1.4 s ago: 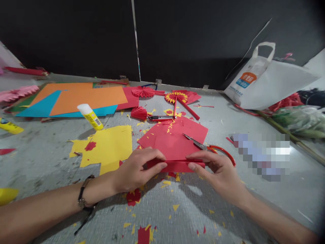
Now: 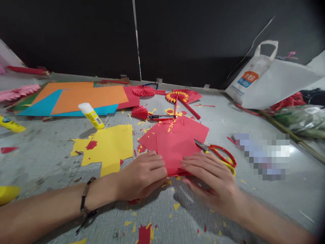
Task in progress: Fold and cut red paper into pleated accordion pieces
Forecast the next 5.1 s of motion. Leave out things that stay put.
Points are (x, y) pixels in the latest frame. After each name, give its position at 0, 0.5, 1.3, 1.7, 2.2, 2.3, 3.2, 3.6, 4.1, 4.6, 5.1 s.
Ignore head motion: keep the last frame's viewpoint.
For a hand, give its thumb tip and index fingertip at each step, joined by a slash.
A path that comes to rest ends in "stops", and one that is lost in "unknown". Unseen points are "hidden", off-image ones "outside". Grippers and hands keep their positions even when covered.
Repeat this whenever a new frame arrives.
left hand: (167, 175)/(162, 182) (168, 181)/(163, 187) (167, 179)/(160, 189) (169, 179)/(162, 186) (164, 170)/(162, 176) (164, 169)/(162, 176) (161, 158)/(157, 166) (160, 158)/(161, 163) (165, 167)/(165, 171) stops
right hand: (186, 178)/(182, 171) (187, 187)/(174, 184) (178, 181)/(175, 185) (182, 180)/(179, 184) (186, 172)/(183, 174) (187, 171)/(183, 173) (194, 152)/(193, 155) (194, 153)/(192, 148) (197, 158)/(193, 156) (194, 158)/(189, 157) (195, 159)/(191, 159)

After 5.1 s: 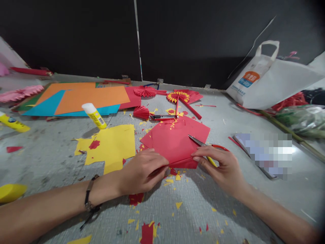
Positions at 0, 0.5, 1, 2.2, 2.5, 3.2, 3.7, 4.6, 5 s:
red paper sheet with pleated edge: (175, 150) (174, 149) (175, 149) (167, 145) (176, 144) (211, 106) (170, 145) (170, 149) (171, 148)
left hand: (166, 168)/(168, 172) (165, 170)/(167, 174) (168, 173)/(169, 174) (164, 165)/(174, 153) (171, 191)/(188, 171) (168, 179)/(180, 171) (168, 175)/(171, 174) (170, 175)/(169, 176) (168, 171)/(171, 173)
right hand: (197, 158)/(193, 158) (190, 167)/(186, 164) (188, 170)/(183, 165) (205, 152)/(199, 145) (190, 181)/(186, 164) (237, 139)/(236, 125) (197, 163)/(188, 160) (195, 170)/(186, 170) (194, 171)/(185, 168)

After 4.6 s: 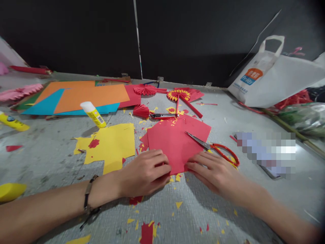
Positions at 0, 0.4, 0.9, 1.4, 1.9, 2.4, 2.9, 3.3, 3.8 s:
red paper sheet with pleated edge: (170, 148) (171, 147) (174, 150) (176, 150) (177, 149) (177, 152) (178, 155) stops
left hand: (170, 174)/(170, 175) (169, 171)/(171, 172) (165, 174)/(174, 175) (169, 172)/(173, 170) (167, 165)/(168, 164) (170, 172)/(170, 171) (171, 177)/(171, 173) (172, 178)/(171, 177) (172, 179)/(171, 176)
right hand: (196, 170)/(186, 170) (194, 171)/(186, 167) (195, 167)/(186, 167) (187, 173)/(180, 169) (192, 165)/(186, 161) (187, 175)/(182, 170) (188, 172)/(184, 169) (187, 175)/(184, 177) (199, 163)/(190, 161)

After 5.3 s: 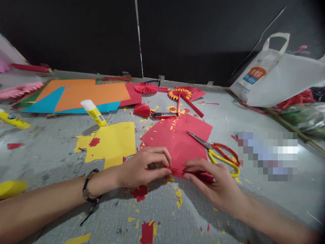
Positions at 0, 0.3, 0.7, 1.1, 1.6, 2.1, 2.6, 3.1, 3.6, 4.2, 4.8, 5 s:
left hand: (171, 172)/(169, 175) (171, 172)/(169, 175) (171, 173)/(169, 175) (174, 175)/(171, 178) (171, 174)/(167, 179) (175, 179)/(175, 180) (171, 169)/(164, 176) (166, 164)/(162, 172) (165, 162)/(162, 171) (163, 158)/(160, 168) (162, 154)/(159, 163) (163, 155)/(158, 164)
right hand: (188, 174)/(183, 170) (186, 176)/(183, 170) (186, 176)/(180, 168) (186, 177)/(179, 169) (184, 176)/(178, 171) (182, 178)/(175, 174) (186, 175)/(180, 169) (188, 171)/(184, 162) (190, 166)/(188, 161) (194, 161)/(190, 155) (198, 153)/(194, 148) (199, 153)/(196, 149)

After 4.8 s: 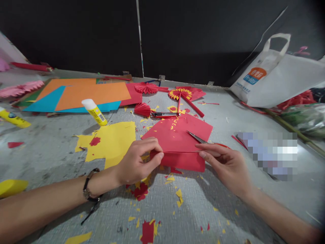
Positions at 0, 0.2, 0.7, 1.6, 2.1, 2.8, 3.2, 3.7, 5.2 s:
red paper sheet with pleated edge: (180, 154) (180, 154) (180, 153) (221, 121) (176, 146) (176, 150) (175, 149) (177, 151) (177, 152)
left hand: (163, 153)/(159, 162) (163, 155)/(159, 164) (165, 155)/(162, 164) (167, 175)/(170, 180) (165, 169)/(175, 169) (166, 172)/(172, 174) (165, 170)/(175, 170) stops
right hand: (198, 153)/(195, 148) (199, 153)/(196, 149) (206, 156)/(208, 153) (221, 149)/(215, 144) (200, 167)/(188, 164) (195, 175)/(185, 171) (197, 173)/(185, 171) (192, 175)/(183, 171) (194, 175)/(188, 171)

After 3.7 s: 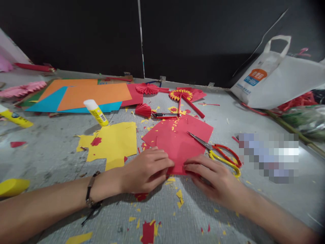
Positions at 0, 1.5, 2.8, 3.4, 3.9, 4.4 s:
red paper sheet with pleated edge: (177, 152) (178, 153) (178, 159) (178, 161) stops
left hand: (166, 172)/(174, 171) (167, 170)/(174, 170) (173, 170)/(170, 167) (173, 165)/(173, 165) (172, 162)/(167, 164) (171, 162)/(166, 167)
right hand: (192, 176)/(183, 171) (194, 176)/(188, 172) (193, 170)/(185, 159) (191, 172)/(186, 168) stops

